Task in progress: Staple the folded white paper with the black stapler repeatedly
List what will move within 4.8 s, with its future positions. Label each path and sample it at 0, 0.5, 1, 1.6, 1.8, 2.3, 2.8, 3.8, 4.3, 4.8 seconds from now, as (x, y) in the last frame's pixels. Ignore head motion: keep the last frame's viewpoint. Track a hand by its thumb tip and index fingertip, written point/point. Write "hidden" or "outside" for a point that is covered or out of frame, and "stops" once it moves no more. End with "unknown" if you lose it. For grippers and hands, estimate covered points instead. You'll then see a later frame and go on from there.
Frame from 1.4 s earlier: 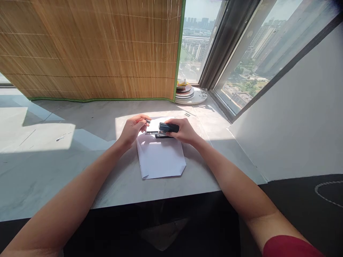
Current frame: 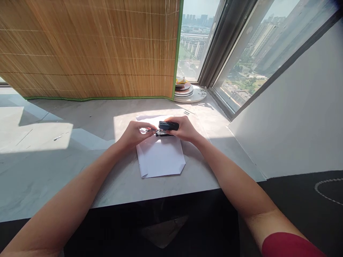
black stapler: (168, 128) (169, 127) (170, 131) (155, 135) (153, 136) (184, 142) (178, 142) (178, 142) (178, 142) (163, 139)
folded white paper: (160, 151) (160, 151) (160, 151) (160, 151) (160, 151) (183, 153) (176, 152) (168, 154) (162, 155) (153, 156)
left hand: (156, 132)/(159, 131) (155, 132)/(159, 131) (157, 133)/(157, 128) (145, 121)/(141, 117) (140, 116)/(139, 116) (138, 113)/(139, 118) (111, 104)/(105, 117) (111, 111)/(102, 121) (145, 126)/(146, 122) (152, 132)/(155, 124)
right hand: (167, 132)/(162, 125) (167, 131)/(163, 125) (168, 135)/(163, 127) (154, 138)/(150, 131) (154, 140)/(148, 134) (188, 134)/(183, 132) (166, 125)/(170, 114) unknown

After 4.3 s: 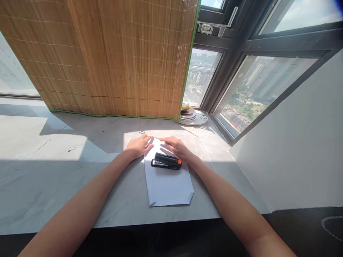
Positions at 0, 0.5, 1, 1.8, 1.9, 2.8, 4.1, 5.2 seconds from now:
black stapler: (167, 162) (167, 158) (196, 152) (190, 156) (190, 157) (188, 157) stops
folded white paper: (168, 174) (159, 175) stops
left hand: (152, 144)/(153, 140) (158, 150)/(162, 143) (166, 158)/(171, 152) (170, 173)/(177, 165) (170, 172)/(178, 165) (172, 179)/(182, 168) stops
right hand: (164, 144)/(158, 143) (163, 161)/(161, 157) (192, 155)/(191, 153) (188, 163)/(187, 159) (188, 164)/(186, 160) (172, 144)/(182, 156) (171, 147)/(180, 157) (174, 146)/(183, 154)

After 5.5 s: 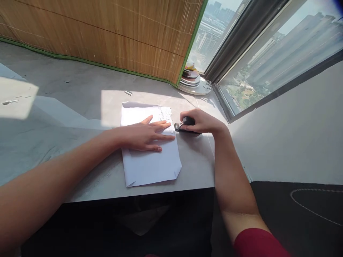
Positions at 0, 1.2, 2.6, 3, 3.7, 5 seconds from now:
black stapler: (186, 124) (142, 126) (152, 135) (152, 135) (165, 114) (158, 133)
left hand: (162, 150)/(175, 140) (118, 80)/(122, 96) (139, 108)/(145, 110) (133, 106)/(144, 109) (136, 91)/(139, 99) (156, 113)/(152, 112)
right hand: (181, 128)/(185, 126) (137, 128)/(139, 122) (164, 147)/(156, 137) (164, 146)/(163, 139) (167, 122)/(158, 108) (157, 120)/(162, 106)

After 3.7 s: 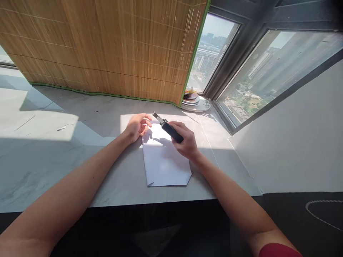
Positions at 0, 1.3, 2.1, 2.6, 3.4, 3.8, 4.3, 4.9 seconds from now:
black stapler: (171, 131) (167, 146) (167, 146) (167, 146) (167, 146) (167, 146) (164, 140) (174, 133)
small strip of staples: hidden (164, 130) (164, 132) (158, 122) hidden hidden (150, 115) (156, 121)
left hand: (148, 114)/(150, 120) (165, 131)/(161, 129) (167, 133)/(163, 133) (159, 122)/(158, 122) (147, 119)/(147, 116) (142, 124)/(144, 123) (151, 119)/(152, 116) (156, 121)/(157, 118)
right hand: (174, 137)/(166, 126) (165, 136)/(168, 125) (166, 135)/(165, 133) (164, 134)/(167, 131) (188, 123)/(187, 123) (193, 121)/(194, 122) (163, 148)/(166, 138) (173, 138)/(172, 128)

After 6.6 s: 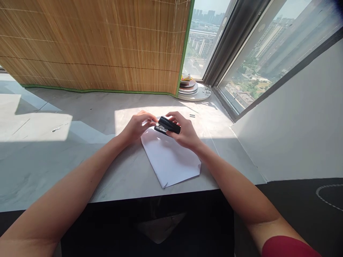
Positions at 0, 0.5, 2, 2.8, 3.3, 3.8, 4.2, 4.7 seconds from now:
black stapler: (168, 126) (176, 125) (187, 129) (186, 128) (183, 128) stops
folded white paper: (169, 152) (169, 152) (152, 146) (162, 147) (159, 151) stops
left hand: (155, 123)/(156, 123) (156, 126)/(155, 126) (139, 117)/(139, 118) (164, 140)/(170, 135) (161, 146)/(177, 141) stops
right hand: (167, 131)/(166, 118) (174, 130)/(170, 119) (186, 132)/(180, 125) (183, 128)/(176, 123) (180, 129)/(171, 125) (179, 129)/(170, 127) stops

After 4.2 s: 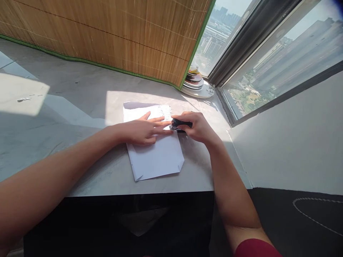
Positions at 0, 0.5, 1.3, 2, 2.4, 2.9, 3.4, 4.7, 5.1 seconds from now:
black stapler: (181, 126) (181, 126) (186, 122) (146, 119) (169, 135) (157, 131) (157, 131) (157, 131) (151, 127)
folded white paper: (153, 143) (153, 143) (153, 143) (153, 143) (175, 157) (195, 159) (162, 149) (158, 147) (159, 148)
left hand: (155, 139)/(174, 135) (155, 139)/(174, 136) (154, 137)/(173, 133) (128, 84)/(132, 95) (123, 83)/(127, 93) (111, 76)/(104, 90) (17, 47)/(38, 78) (130, 90)/(126, 101) (139, 116)/(144, 116)
right hand: (179, 125)/(170, 121) (179, 126)/(170, 122) (185, 123)/(178, 119) (151, 122)/(148, 103) (171, 139)/(170, 119) (202, 121)/(201, 110) (146, 113)/(153, 104) (151, 118)/(146, 118) (147, 137)/(153, 127)

